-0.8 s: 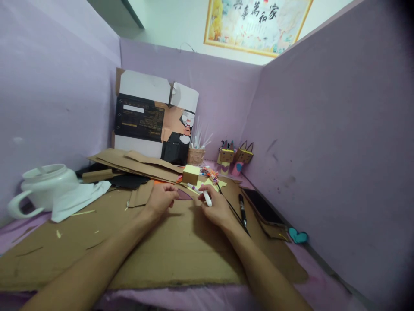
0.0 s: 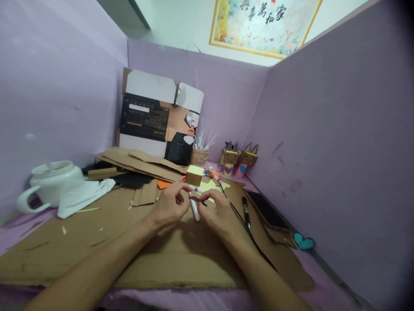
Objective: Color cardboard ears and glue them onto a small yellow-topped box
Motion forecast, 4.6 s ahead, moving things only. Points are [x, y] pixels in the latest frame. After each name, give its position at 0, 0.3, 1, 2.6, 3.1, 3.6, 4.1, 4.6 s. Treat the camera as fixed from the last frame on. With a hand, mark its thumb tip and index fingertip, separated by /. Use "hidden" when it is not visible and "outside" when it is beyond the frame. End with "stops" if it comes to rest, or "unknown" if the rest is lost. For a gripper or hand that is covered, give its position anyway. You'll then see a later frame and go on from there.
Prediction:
purple cardboard ear: [196, 198] [195, 196] [193, 197] [197, 207] [195, 207] [198, 204] [217, 186] [240, 188]
left hand: [188, 202]/[190, 195] [193, 197]/[191, 199] [189, 201]/[186, 199] [191, 202]/[189, 203] [191, 202]/[187, 204] [197, 203]/[195, 206] [167, 174]/[166, 174] unknown
right hand: [201, 201]/[201, 202] [198, 202]/[196, 205] [199, 202]/[200, 199] [199, 209]/[198, 207] [197, 211]/[197, 208] [197, 207]/[200, 202] [218, 188]/[223, 185] [245, 181]/[252, 180]

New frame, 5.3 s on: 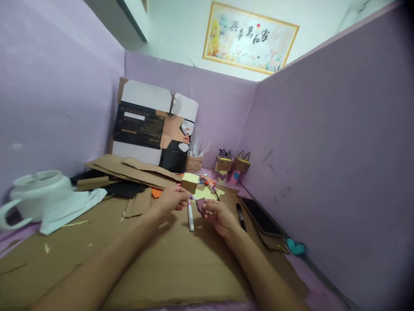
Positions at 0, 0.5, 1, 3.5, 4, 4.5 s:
purple cardboard ear: [201, 206] [191, 203] [157, 184] [175, 216] stops
left hand: [193, 196]/[189, 197] [188, 200]/[187, 202] [152, 180]/[151, 181] unknown
right hand: [201, 205]/[202, 202] [202, 201]/[202, 202] [220, 190]/[217, 197] [193, 198]/[196, 202] [196, 219]/[195, 218] [199, 219]/[198, 220]

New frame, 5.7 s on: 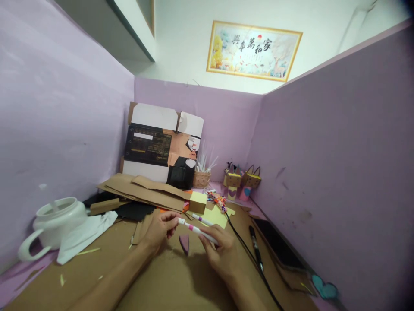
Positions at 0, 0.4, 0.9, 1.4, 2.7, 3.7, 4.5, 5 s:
purple cardboard ear: [184, 243] [184, 243] [184, 243] [184, 243] [192, 236] [197, 244] [195, 227] [196, 231]
white marker with pink band: [201, 233] [197, 233] [197, 236] [221, 214] [204, 223] stops
white marker cap: [181, 221] [185, 227] [187, 231] [215, 201] hidden hidden [196, 221] [196, 221]
left hand: [181, 219]/[181, 220] [186, 223]/[185, 227] [191, 224]/[185, 237] [168, 217]/[169, 221] [194, 241]/[190, 235] [193, 239]/[197, 241] [193, 228]/[192, 228] [193, 231]/[192, 231]
right hand: [202, 235]/[197, 231] [201, 233]/[200, 245] [201, 232]/[206, 249] [224, 216]/[219, 225] [196, 242]/[200, 226] [198, 241]/[200, 223] [201, 233]/[209, 216] [202, 233]/[210, 217]

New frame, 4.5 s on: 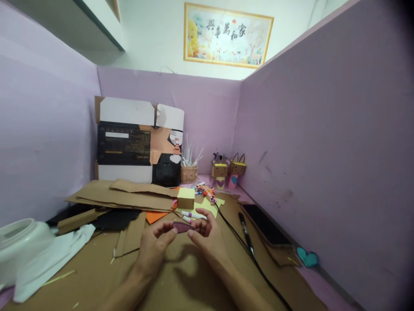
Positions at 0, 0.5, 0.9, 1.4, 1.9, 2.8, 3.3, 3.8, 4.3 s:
purple cardboard ear: [182, 227] [183, 231] [182, 230] [182, 232] [181, 244] [176, 253] [186, 236] [185, 237] [178, 241]
left hand: [179, 229]/[179, 229] [179, 232]/[179, 232] [177, 230]/[176, 231] [178, 234]/[176, 233] [177, 245]/[181, 247] [174, 244]/[171, 250] [179, 236]/[179, 242] [183, 242]/[182, 247] [175, 236]/[173, 243]
right hand: [187, 232]/[196, 212] [189, 232]/[197, 214] [187, 237]/[196, 213] [191, 235]/[197, 215] [180, 246]/[185, 226] [189, 250]/[180, 260] [191, 231]/[199, 214] [187, 239]/[197, 220] [183, 256]/[173, 268]

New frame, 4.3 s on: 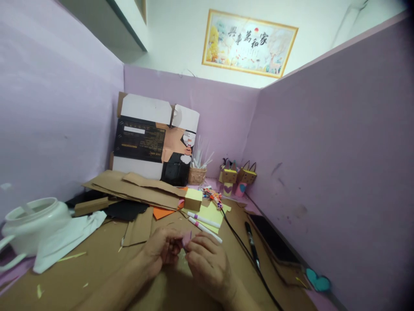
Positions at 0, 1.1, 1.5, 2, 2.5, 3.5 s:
purple cardboard ear: [187, 239] [191, 241] [184, 229] [179, 224] [182, 247] [182, 247]
left hand: [184, 234]/[181, 240] [192, 241]/[191, 243] [180, 227]/[178, 226] [175, 225]/[173, 221] [178, 231]/[180, 221] [185, 230]/[184, 237]
right hand: [191, 255]/[180, 265] [192, 240]/[194, 244] [196, 236]/[194, 234] [204, 226]/[199, 221] [210, 221]/[207, 216] [199, 225]/[189, 220]

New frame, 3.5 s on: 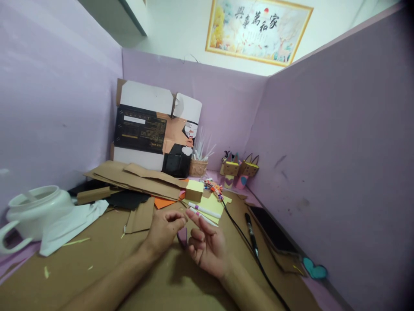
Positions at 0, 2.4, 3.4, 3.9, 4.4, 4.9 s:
purple cardboard ear: [182, 235] [182, 235] [186, 221] [188, 212] [194, 221] [197, 223]
left hand: [186, 220]/[185, 226] [171, 213]/[174, 214] unknown
right hand: [200, 215]/[190, 211] [208, 219]/[205, 217] [197, 213]/[197, 210] [194, 224]/[195, 219] [201, 224]/[200, 222] [204, 222]/[204, 218]

